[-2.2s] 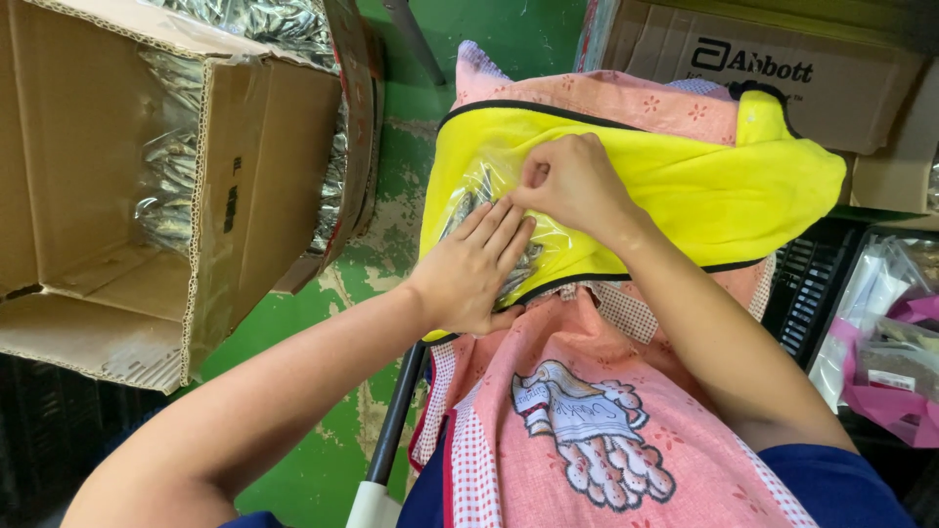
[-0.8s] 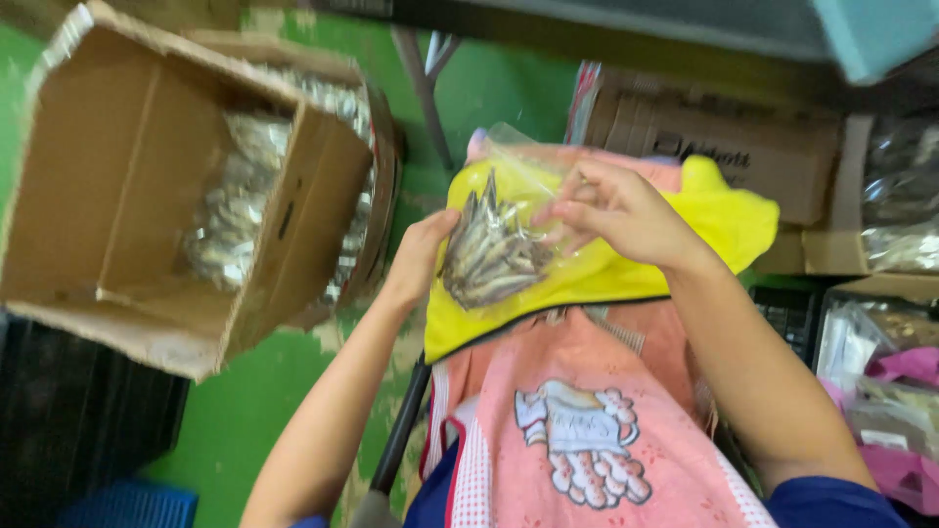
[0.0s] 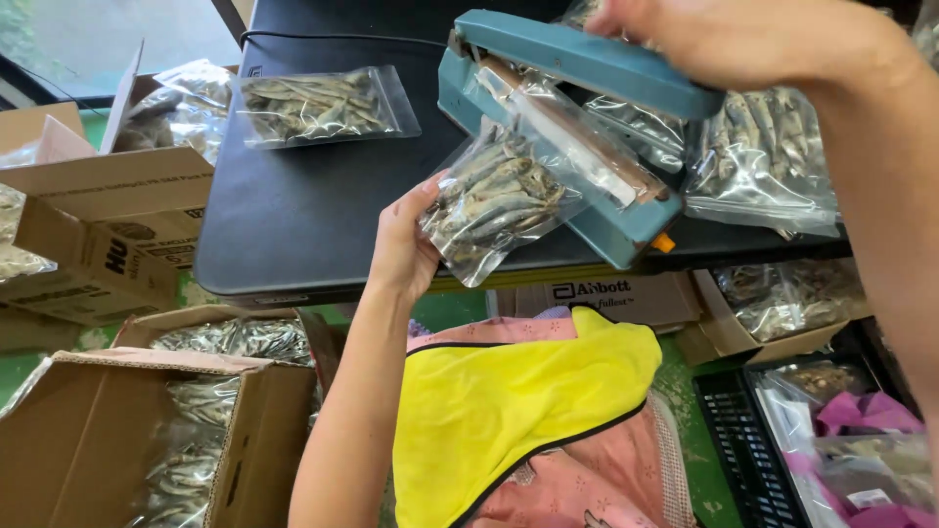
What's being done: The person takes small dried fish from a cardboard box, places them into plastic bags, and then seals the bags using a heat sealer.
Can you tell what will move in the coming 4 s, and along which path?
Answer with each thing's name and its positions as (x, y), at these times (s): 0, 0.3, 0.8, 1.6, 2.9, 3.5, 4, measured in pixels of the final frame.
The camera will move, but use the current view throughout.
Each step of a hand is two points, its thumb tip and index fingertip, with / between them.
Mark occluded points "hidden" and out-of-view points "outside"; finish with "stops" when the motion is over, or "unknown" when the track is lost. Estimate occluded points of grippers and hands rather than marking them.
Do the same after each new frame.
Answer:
clear plastic bag of dried fish: (502, 198) (502, 194) (500, 193) (501, 192) (500, 190) (500, 182) (622, 302)
teal heat sealer: (565, 139) (559, 133) (555, 134) (557, 137) (552, 127) (558, 121) (574, 133)
left hand: (438, 187)/(457, 176) (440, 182)/(462, 170) (437, 180)/(459, 170) (437, 181)/(459, 170) (432, 181)/(454, 171) (438, 174)/(457, 163) (546, 292)/(562, 263)
right hand: (604, 24)/(589, 78) (596, 104)/(595, 62) (593, 131)/(592, 80) (596, 128)/(592, 81) (655, 142)/(632, 156) (655, 122)/(635, 137) (731, 268)/(706, 227)

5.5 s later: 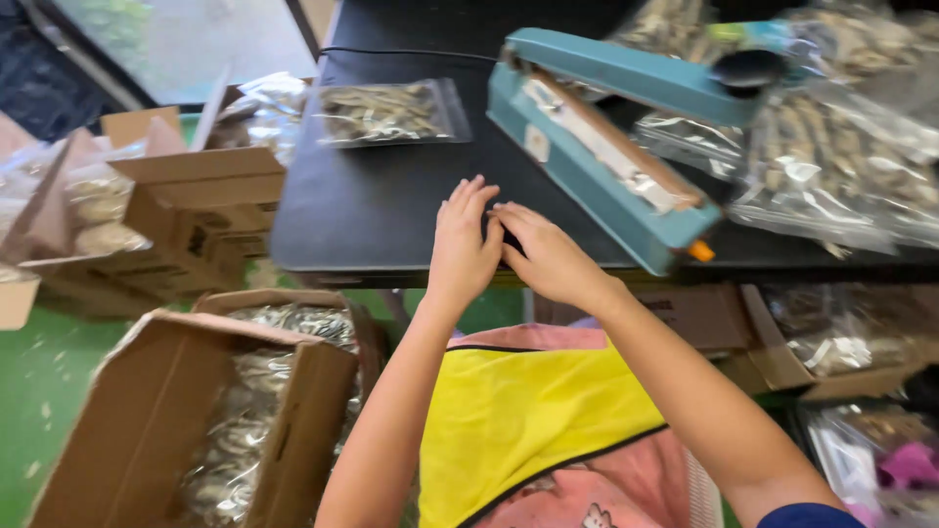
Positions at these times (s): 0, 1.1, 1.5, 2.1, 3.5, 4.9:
clear plastic bag of slender dried fish: (389, 113) (437, 197) (448, 395) (434, 430) (521, 394) (448, 471)
yellow cloth with black trim: (521, 414) (521, 414) (521, 414) (521, 414) (559, 394) (503, 422)
left hand: (496, 224)/(499, 190) (393, 201)/(417, 188) (403, 371)/(414, 356) (436, 369)/(432, 362) (494, 344)/(494, 360) (461, 390)/(456, 367)
right hand: (501, 247)/(492, 213) (444, 239)/(472, 151) (463, 422)/(460, 376) (435, 391)/(429, 383) (701, 363)/(693, 362) (464, 386)/(475, 361)

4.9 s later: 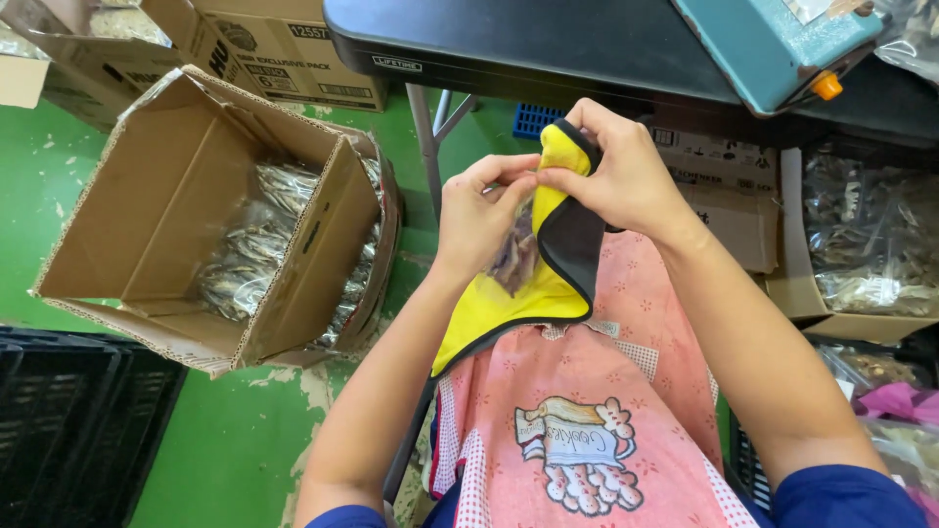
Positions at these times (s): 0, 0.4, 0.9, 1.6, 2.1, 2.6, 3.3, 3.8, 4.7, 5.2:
clear plastic bag of slender dried fish: (514, 246) (527, 229) (522, 245) (535, 229) (535, 244) (536, 230) (518, 226) (518, 231) (519, 239) (524, 233)
yellow cloth with black trim: (540, 264) (548, 271) (548, 272) (551, 279) (556, 275) (547, 279) (544, 287) (525, 295) (540, 270) (540, 272)
left hand: (535, 181)/(537, 152) (522, 186)/(525, 154) (540, 197)/(539, 185) (539, 194)/(539, 173) (558, 206)/(561, 183) (535, 194)/(535, 177) (520, 141)/(516, 136) (588, 166)/(591, 152) (541, 189)/(537, 173) (539, 188)/(535, 175)
right hand: (541, 176)/(562, 147) (560, 198)/(567, 159) (539, 196)/(559, 154) (567, 212)/(567, 161) (560, 197)/(566, 148) (582, 215)/(570, 156) (564, 240)/(550, 191) (514, 247)/(501, 229) (544, 180)/(539, 137) (545, 191)/(535, 140)

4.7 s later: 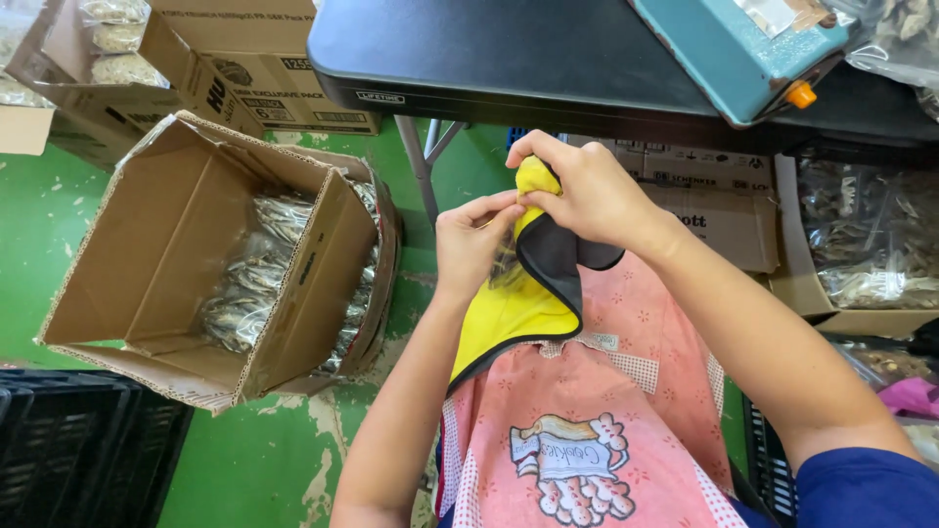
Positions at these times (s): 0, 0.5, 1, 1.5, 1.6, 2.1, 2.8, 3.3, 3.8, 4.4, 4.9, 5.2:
clear plastic bag of slender dried fish: (505, 257) (510, 251) (505, 257) (504, 251) (507, 240) (518, 251) (529, 252) (532, 249) (521, 269) (503, 287) stops
yellow cloth with black trim: (528, 286) (527, 289) (523, 293) (530, 291) (529, 292) (534, 298) (576, 285) (590, 264) stops
left hand: (523, 207)/(519, 191) (521, 207)/(517, 194) (515, 209)/(514, 197) (504, 203)/(501, 193) (495, 201)/(491, 191) (492, 206)/(487, 198) (497, 213)/(497, 209) (493, 211)/(491, 201) (525, 254)/(521, 236) (502, 340)/(521, 283) (507, 353)/(528, 282) (505, 349)/(528, 276)
right hand: (524, 199)/(516, 158) (526, 210)/(511, 161) (513, 204)/(529, 170) (520, 210)/(518, 173) (541, 218)/(534, 181) (590, 232)/(564, 209) (659, 266)/(659, 179) (631, 200)/(633, 154) (547, 242)/(543, 233) (538, 278)/(539, 281) (555, 295)/(545, 286) (543, 285)/(546, 285)

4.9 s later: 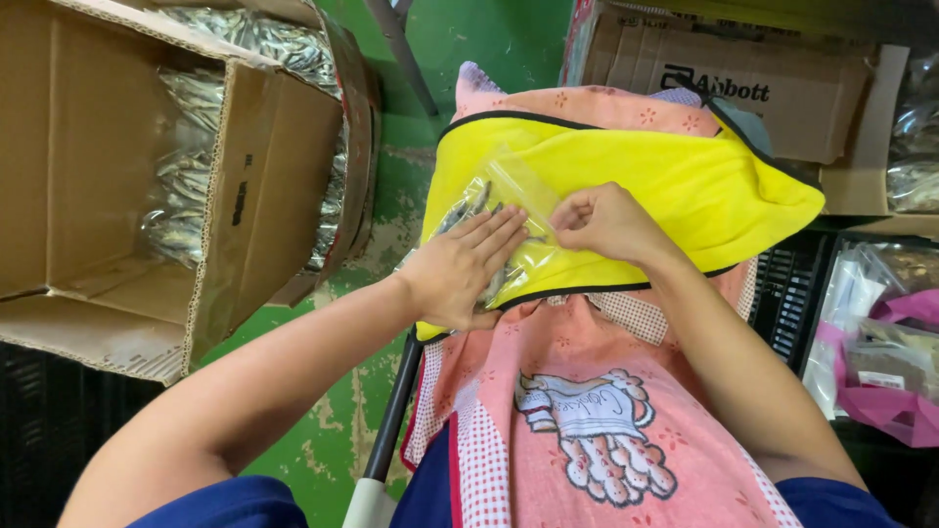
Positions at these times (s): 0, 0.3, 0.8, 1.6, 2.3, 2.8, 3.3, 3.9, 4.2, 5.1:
clear plastic bag of slender dried fish: (491, 227) (495, 222) (497, 222) (491, 228) (484, 234) (500, 251) (725, 47) outside outside outside
left hand: (497, 313)/(527, 228) (495, 307)/(527, 218) (498, 307)/(529, 220) (502, 306)/(524, 217) (499, 305)/(515, 214) (503, 255)/(478, 180) (432, 85)/outside outside outside outside
right hand: (560, 239)/(549, 223) (547, 221)/(551, 217) (533, 212)/(537, 204) (496, 184)/(505, 178) (458, 154)/(468, 153) (524, 198)/(537, 211) outside unknown

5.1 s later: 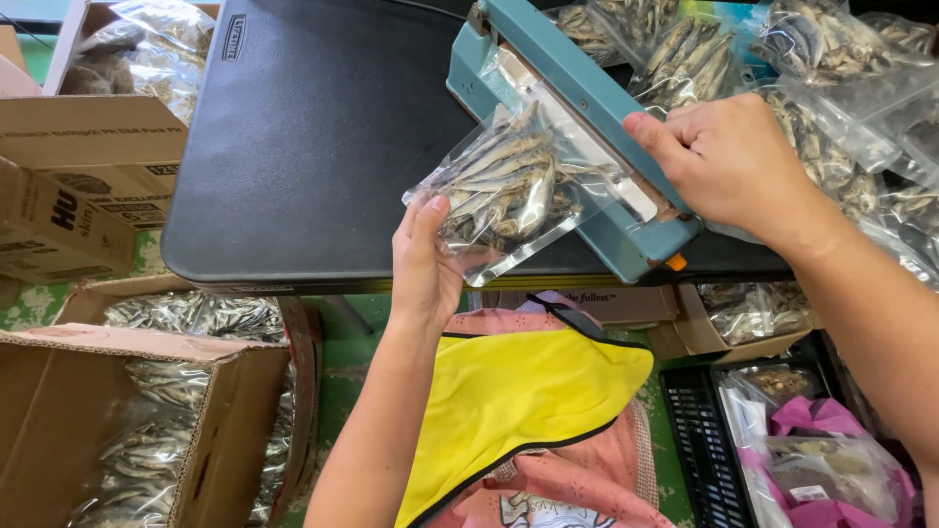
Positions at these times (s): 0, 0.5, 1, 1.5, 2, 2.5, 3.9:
clear plastic bag of slender dried fish: (506, 188) (502, 186) (508, 194) (511, 192) (516, 185) (532, 273) hidden
teal heat sealer: (575, 135) (574, 137) (574, 134) (576, 131) (577, 131) (618, 127) (637, 131)
left hand: (446, 194)/(453, 182) (442, 194)/(450, 183) (438, 206)/(441, 187) (433, 210)/(441, 187) (441, 206)/(446, 181) (444, 348)/(451, 255) outside
right hand: (635, 120)/(709, 170) (630, 127)/(706, 175) (631, 149)/(679, 193) (660, 134)/(701, 200) (678, 129)/(714, 199) (765, 165)/(825, 95) (877, 297)/(869, 326)

